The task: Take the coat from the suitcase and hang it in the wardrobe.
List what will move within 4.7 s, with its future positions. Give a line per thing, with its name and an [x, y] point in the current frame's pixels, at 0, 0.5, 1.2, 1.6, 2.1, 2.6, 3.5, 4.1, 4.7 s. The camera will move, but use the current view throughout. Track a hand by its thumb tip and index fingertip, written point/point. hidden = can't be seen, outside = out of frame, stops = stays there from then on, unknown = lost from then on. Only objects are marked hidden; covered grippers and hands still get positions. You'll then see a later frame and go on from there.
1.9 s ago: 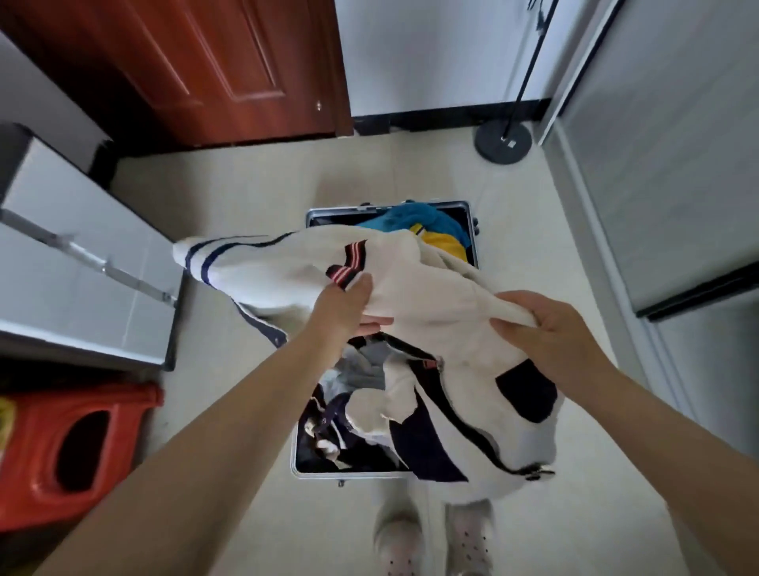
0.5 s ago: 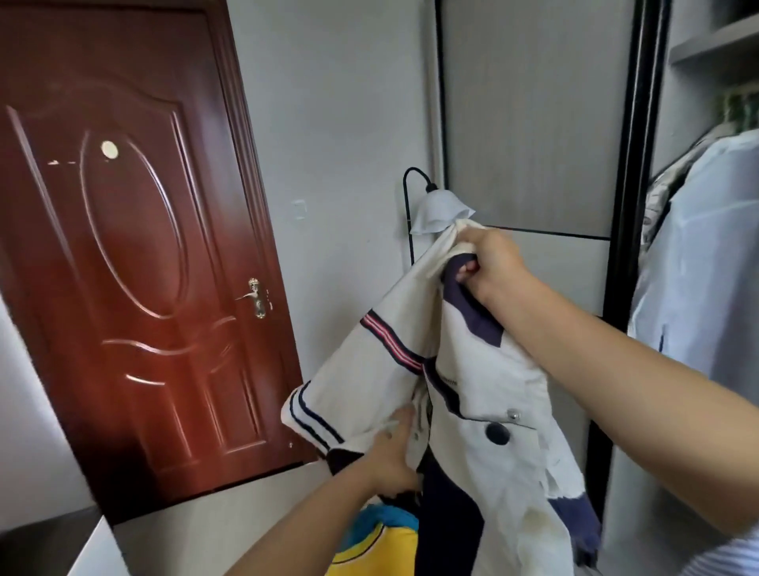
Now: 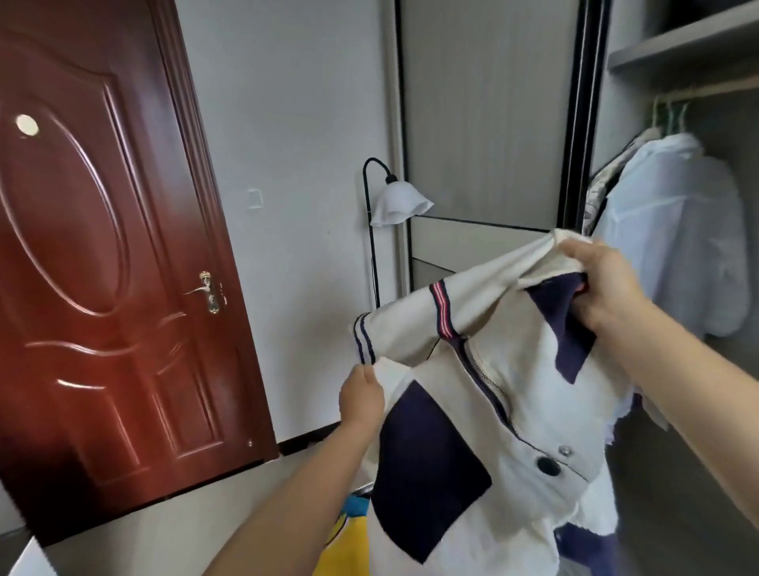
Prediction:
white and navy coat: [486, 416] [426, 507] [348, 537] [449, 485] [506, 483] [407, 471] [567, 411] outside outside
left hand: [360, 366]/[374, 374] [366, 302]/[367, 332] [273, 314]/[262, 361] [415, 433]/[405, 400] [454, 345]/[444, 333] [357, 338]/[347, 296] [514, 338]/[502, 322] [745, 245]/[736, 251] outside
right hand: [558, 247]/[565, 242] [516, 501]/[526, 508] [409, 438]/[397, 437] [415, 362]/[414, 357] [519, 422]/[511, 368] [484, 413]/[480, 416] [644, 314]/[629, 302] outside outside

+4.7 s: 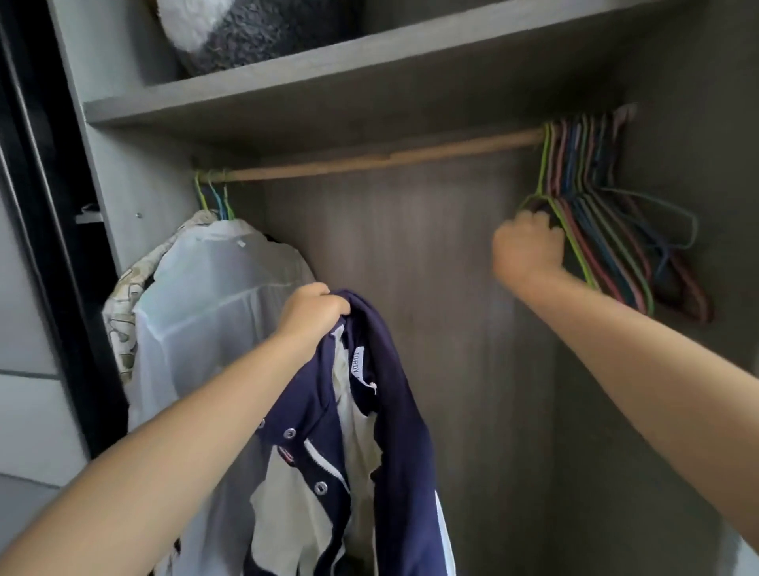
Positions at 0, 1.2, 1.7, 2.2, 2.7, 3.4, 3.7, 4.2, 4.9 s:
white and navy coat: [350, 445] [333, 423] outside outside outside outside outside hidden outside
lime green hanger: [557, 232] [482, 235] [440, 562] hidden hidden hidden hidden hidden hidden
left hand: [342, 312]/[334, 309] [301, 301]/[292, 295] [192, 398]/[186, 394] outside outside outside outside outside outside
right hand: [511, 236]/[514, 225] [479, 225]/[485, 248] [384, 397]/[367, 404] [238, 454]/[226, 483] [216, 456]/[154, 448] [224, 476]/[110, 571] outside outside outside

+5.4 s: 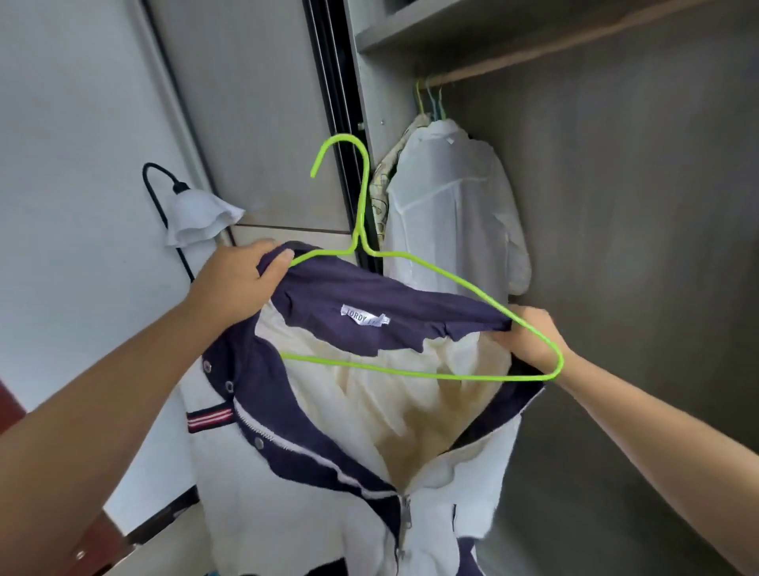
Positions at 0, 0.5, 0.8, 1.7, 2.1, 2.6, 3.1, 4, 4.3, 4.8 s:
white and navy coat: [356, 422] [380, 430] [396, 407] [459, 346] [534, 366] [602, 352] [565, 304] [499, 227] [470, 193] [462, 178]
lime green hanger: [374, 297] [343, 323] [392, 280] [456, 245] [531, 274] [595, 259] [562, 223] [499, 133] [463, 93] [454, 85]
left hand: [296, 249]/[271, 276] [297, 264]/[256, 293] [343, 258]/[307, 267] [359, 167]/[348, 213] [476, 326]/[443, 337] [576, 163]/[596, 175] [568, 167]/[580, 171] [502, 89]/[504, 98] [460, 55]/[469, 60] [455, 43]/[451, 56]
right hand: [483, 330]/[503, 340] [493, 314]/[509, 303] [455, 269]/[464, 259] [524, 245]/[567, 239] [596, 252]/[682, 239] [665, 270]/[724, 278] [581, 209]/[593, 226] [583, 131]/[583, 143] [559, 100]/[569, 71] [555, 104]/[565, 54]

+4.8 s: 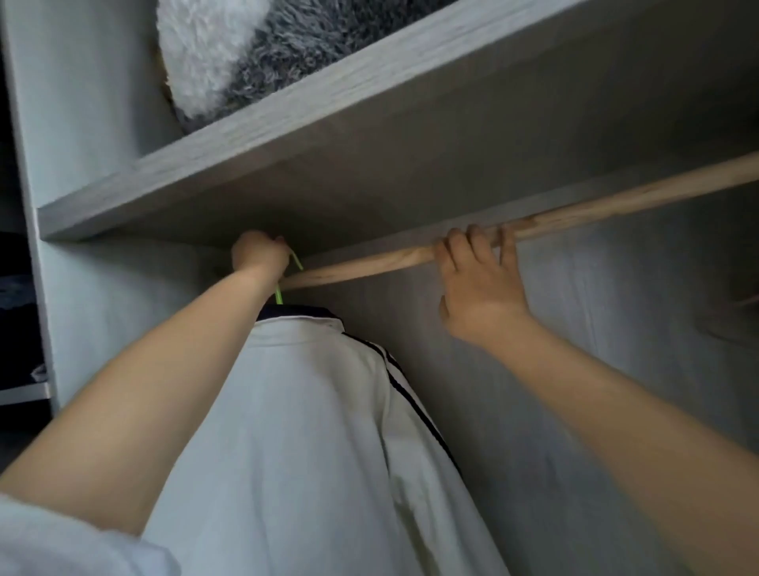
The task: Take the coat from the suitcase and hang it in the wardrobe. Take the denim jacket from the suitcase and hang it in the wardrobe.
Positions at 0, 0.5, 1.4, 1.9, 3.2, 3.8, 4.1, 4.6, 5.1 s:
white and navy coat: [314, 451] [313, 469] outside stops
lime green hanger: [279, 295] [292, 317] [285, 306] stops
left hand: [276, 236]/[272, 252] [281, 280]/[278, 277] unknown
right hand: [458, 330]/[452, 259] [441, 308]/[439, 229] outside unknown

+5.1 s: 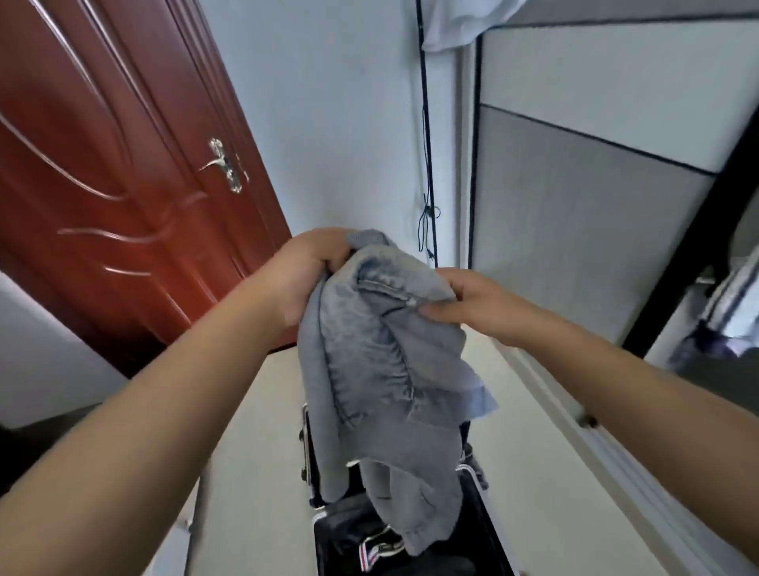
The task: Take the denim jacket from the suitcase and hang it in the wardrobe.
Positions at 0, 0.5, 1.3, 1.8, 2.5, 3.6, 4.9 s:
light blue denim jacket: [385, 374] [743, 365] hidden outside outside outside outside
left hand: [349, 284]/[378, 266] outside unknown
right hand: [416, 312]/[421, 307] outside unknown

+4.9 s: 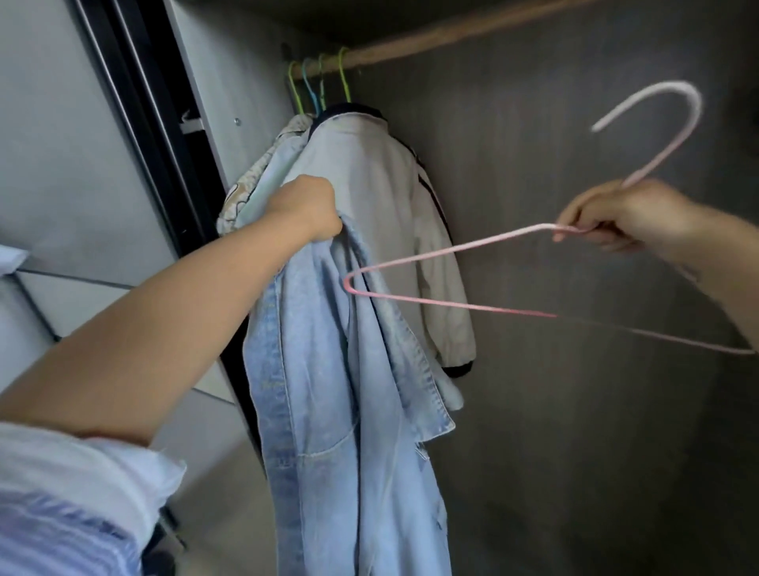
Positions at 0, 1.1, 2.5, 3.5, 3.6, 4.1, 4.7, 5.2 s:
light blue denim jacket: [350, 410] [392, 414] [459, 362] [540, 340] [537, 341] [554, 346] [550, 359] [548, 338]
light pink hanger: [563, 267] [502, 320] [464, 247] [499, 222] [512, 228] [537, 240] [544, 240] [532, 216]
left hand: [325, 218]/[320, 216] [397, 239]/[395, 240] [419, 191]/[377, 211] [453, 180]/[404, 209] [461, 186]/[414, 214] [429, 206]/[415, 229] [531, 311]/[520, 294] [493, 179]/[468, 193]
right hand: [575, 224]/[552, 247] [503, 271]/[497, 288] [541, 319]/[552, 321] [580, 235]/[618, 191] [594, 242]/[620, 215] [580, 216]/[632, 220] [598, 235]/[628, 232] [630, 229]/[675, 244]

